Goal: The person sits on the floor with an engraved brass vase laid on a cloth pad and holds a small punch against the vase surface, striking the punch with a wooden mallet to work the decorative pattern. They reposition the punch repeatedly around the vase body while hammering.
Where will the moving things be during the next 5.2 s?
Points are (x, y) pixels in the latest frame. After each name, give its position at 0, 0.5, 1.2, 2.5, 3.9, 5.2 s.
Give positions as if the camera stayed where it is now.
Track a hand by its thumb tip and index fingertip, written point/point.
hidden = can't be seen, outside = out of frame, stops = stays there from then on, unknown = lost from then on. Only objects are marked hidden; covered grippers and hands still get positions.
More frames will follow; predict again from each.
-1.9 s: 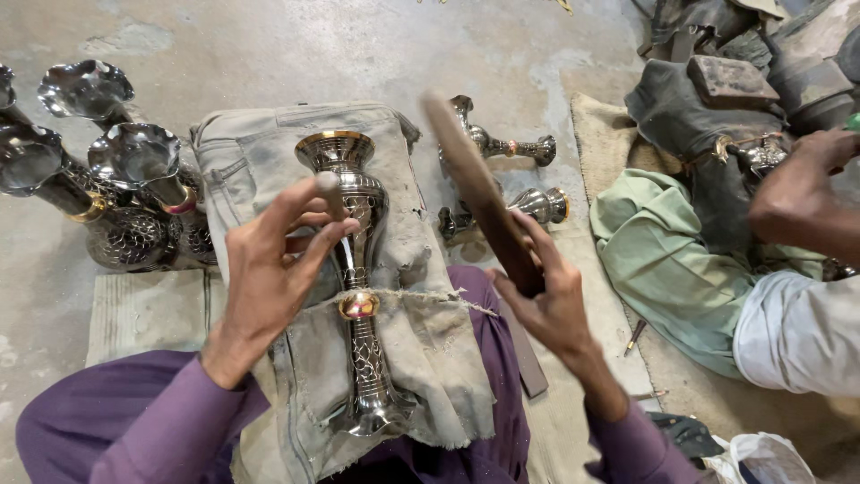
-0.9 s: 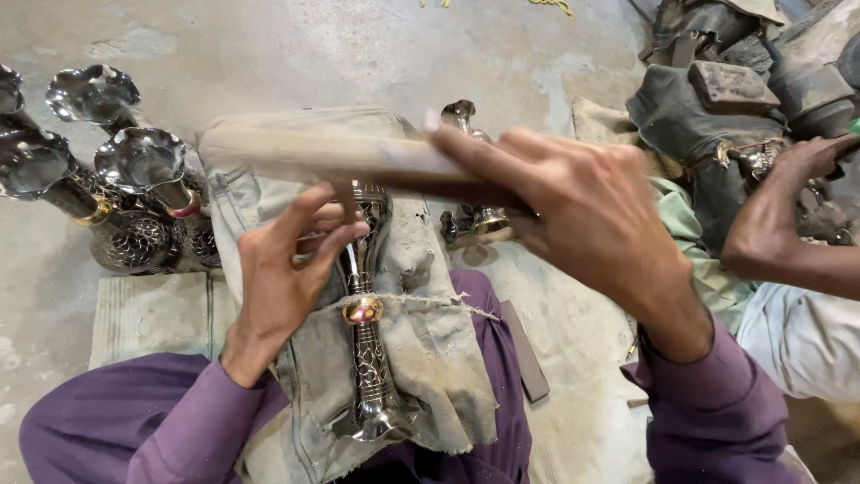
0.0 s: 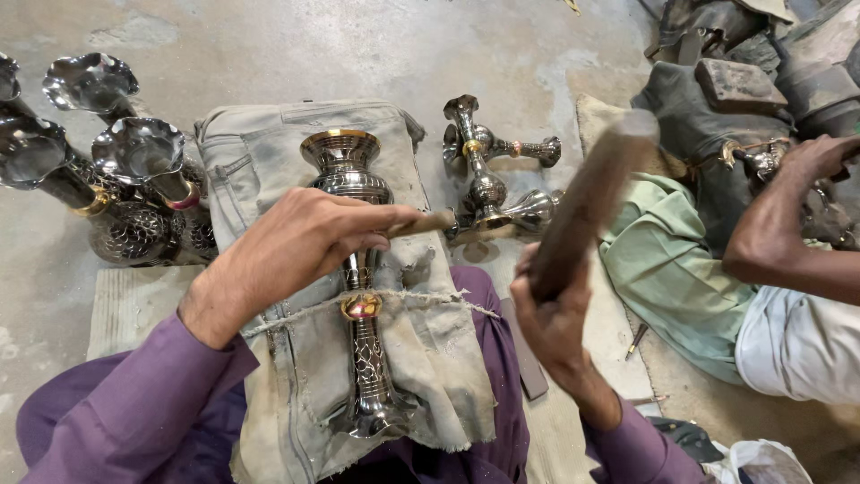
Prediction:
wooden mallet stick: (589, 208) (514, 190) (384, 88) (337, 101) (494, 254) (526, 260)
small metal punch: (410, 226) (327, 187) (321, 204) (305, 208) (326, 213) (398, 248)
left hand: (382, 244)/(418, 219) (338, 214)/(327, 166) (335, 222)/(312, 177) (335, 228)/(298, 188) (326, 244)/(331, 190) (371, 259)/(404, 234)
right hand: (519, 272)/(545, 226) (522, 259)/(540, 209) (521, 148)/(481, 79) (442, 128)/(384, 65) (463, 326)/(475, 311) (472, 289)/(483, 287)

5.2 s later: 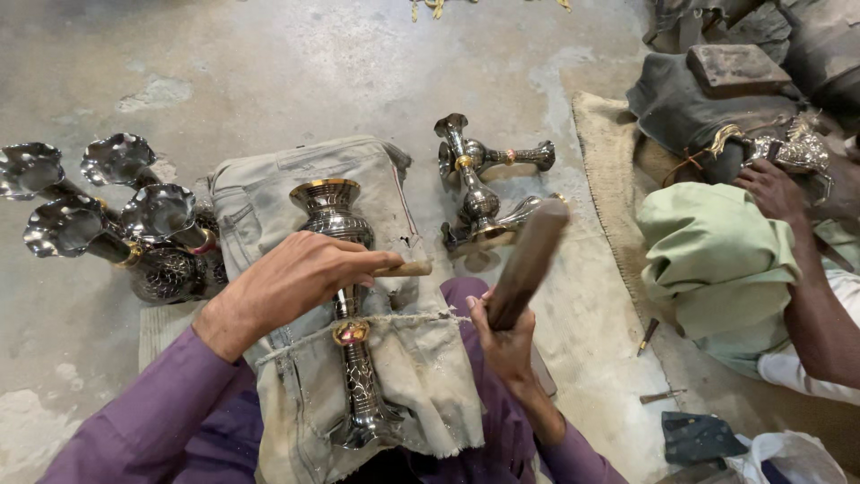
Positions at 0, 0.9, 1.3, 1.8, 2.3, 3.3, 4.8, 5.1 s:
wooden mallet stick: (524, 266) (447, 232) (384, 160) (375, 148) (459, 208) (406, 194) (294, 201) (497, 276)
small metal punch: (392, 270) (339, 251) (329, 250) (343, 243) (385, 256) (299, 253) (280, 251) (359, 253)
left hand: (369, 283)/(397, 256) (342, 265)/(338, 225) (341, 266)/(317, 229) (346, 265)/(335, 226) (369, 277)/(384, 237) (327, 268)/(295, 244) (307, 259)/(272, 230) (353, 271)/(364, 228)
right hand: (473, 298)/(485, 295) (479, 283)/(482, 231) (470, 229)/(446, 162) (463, 224)/(446, 166) (483, 264)/(487, 233) (449, 200)/(412, 162) (420, 242)/(394, 196) (418, 338)/(434, 322)

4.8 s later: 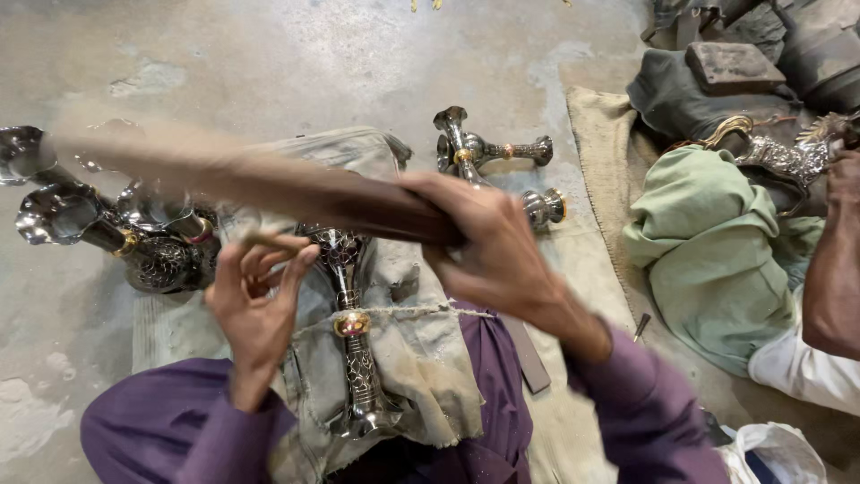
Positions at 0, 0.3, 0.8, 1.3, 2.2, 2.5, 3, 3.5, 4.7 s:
wooden mallet stick: (296, 191) (496, 270) (477, 254) (443, 244) (508, 259) (507, 318) (453, 276) (482, 244) (344, 437)
small metal punch: (279, 242) (359, 245) (375, 248) (358, 239) (386, 247) (399, 273) (380, 243) (384, 247) (314, 329)
left hand: (306, 250)/(272, 220) (352, 263)/(364, 220) (359, 265)/(382, 230) (351, 259)/(355, 220) (367, 264)/(390, 231) (368, 271)/(405, 261) (364, 268)/(386, 231) (367, 266)/(388, 229) (346, 344)/(315, 316)
right hand: (422, 234)/(397, 188) (416, 330)/(432, 314) (486, 295)/(495, 251) (506, 286)/(493, 249) (503, 285)/(513, 261) (485, 317)/(494, 299) (475, 312)/(466, 262) (516, 274)/(521, 230) (409, 431)/(388, 394)

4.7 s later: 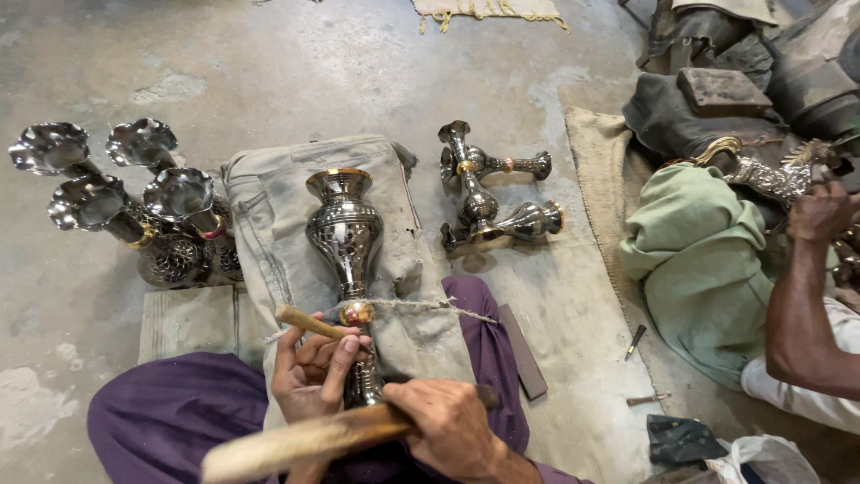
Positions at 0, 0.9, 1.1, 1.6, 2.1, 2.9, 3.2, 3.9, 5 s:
wooden mallet stick: (343, 433) (476, 255) (460, 233) (459, 244) (457, 215) (420, 203) (361, 185) (356, 144) (458, 236)
small metal punch: (317, 327) (373, 244) (384, 250) (388, 256) (375, 244) (322, 243) (317, 246) (341, 235) (380, 244)
left hand: (348, 342)/(318, 315) (363, 264)/(375, 226) (369, 268)/(391, 236) (363, 269)/(395, 244) (363, 263)/(371, 223) (344, 256)/(307, 225) (342, 257)/(303, 236) (348, 256)/(334, 220) (370, 262)/(381, 225)
right hand: (407, 430)/(387, 392) (455, 321)/(462, 294) (472, 299)/(487, 247) (512, 286)/(514, 238) (514, 263)/(513, 210) (490, 216)/(453, 177) (458, 185)/(404, 152) (469, 208)/(439, 150) (477, 298)/(483, 249)

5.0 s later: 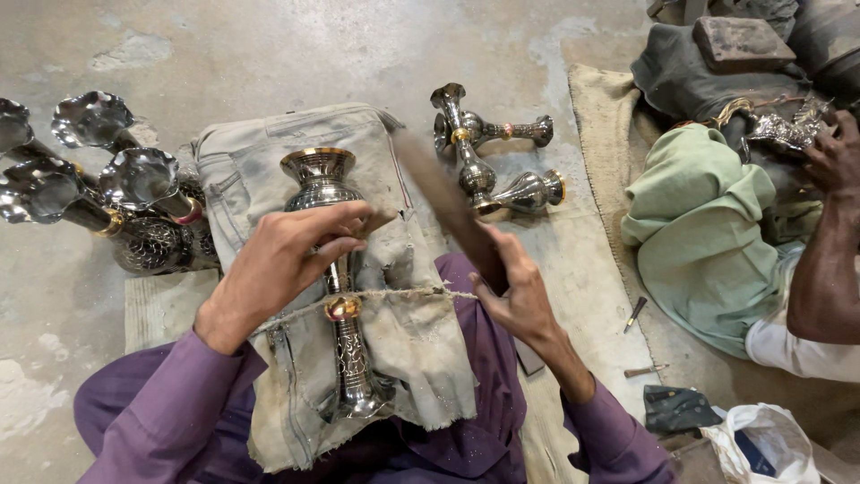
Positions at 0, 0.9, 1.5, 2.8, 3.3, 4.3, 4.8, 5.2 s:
wooden mallet stick: (453, 212) (473, 185) (402, 132) (323, 180) (427, 165) (462, 233) (452, 203) (443, 218)
small metal punch: (368, 226) (373, 222) (341, 214) (307, 228) (354, 212) (369, 222) (389, 225) (390, 225)
left hand: (358, 246)/(368, 205) (360, 246)/(374, 204) (331, 239)/(331, 197) (331, 240)/(296, 211) (348, 238)/(349, 194) (361, 241)/(384, 206) (371, 245)/(397, 213) (362, 241)/(393, 213)
right hand: (474, 276)/(480, 226) (496, 239)/(514, 183) (470, 194)/(445, 144) (444, 175)/(399, 125) (484, 209)/(473, 152) (482, 282)/(486, 252) (475, 269)/(486, 219) (487, 268)/(503, 222)

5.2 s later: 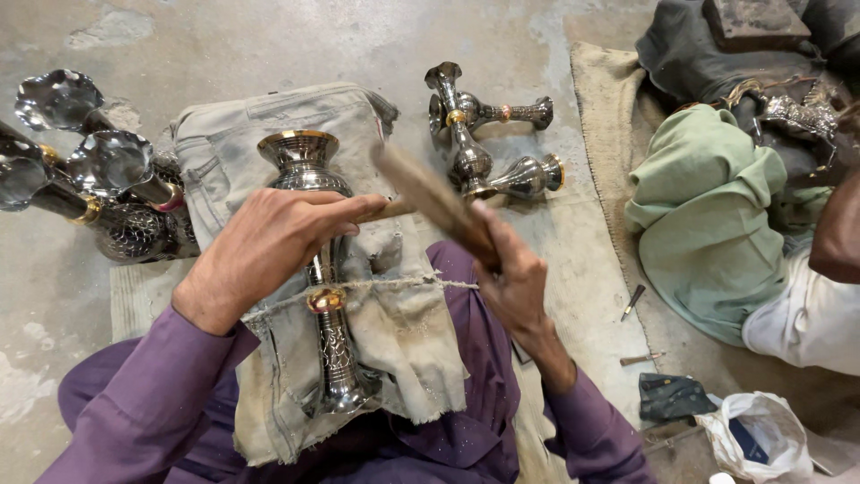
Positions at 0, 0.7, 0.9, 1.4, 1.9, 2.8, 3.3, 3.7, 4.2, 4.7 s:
wooden mallet stick: (437, 204) (472, 97) (359, 114) (383, 150) (306, 198) (319, 179) (409, 113) (398, 173) (421, 166) (455, 164)
small metal punch: (379, 212) (335, 204) (319, 204) (294, 214) hidden hidden (327, 207) (352, 202) (370, 198) (349, 189)
left hand: (351, 229)/(382, 199) (328, 225)/(327, 184) (320, 223)/(307, 183) (312, 222)/(282, 191) (308, 233)/(271, 223) (314, 233)/(286, 217) (329, 223)/(317, 190) (340, 226)/(348, 181) (355, 224)/(366, 181) (340, 215)/(348, 164)
right hand: (481, 256)/(498, 209) (475, 197)/(480, 128) (465, 168)/(450, 112) (482, 179)/(441, 124) (462, 178)/(417, 141) (484, 186)/(451, 136) (467, 188)/(469, 133) (469, 199)/(476, 163) (476, 222)/(473, 184) (471, 250)/(484, 190)

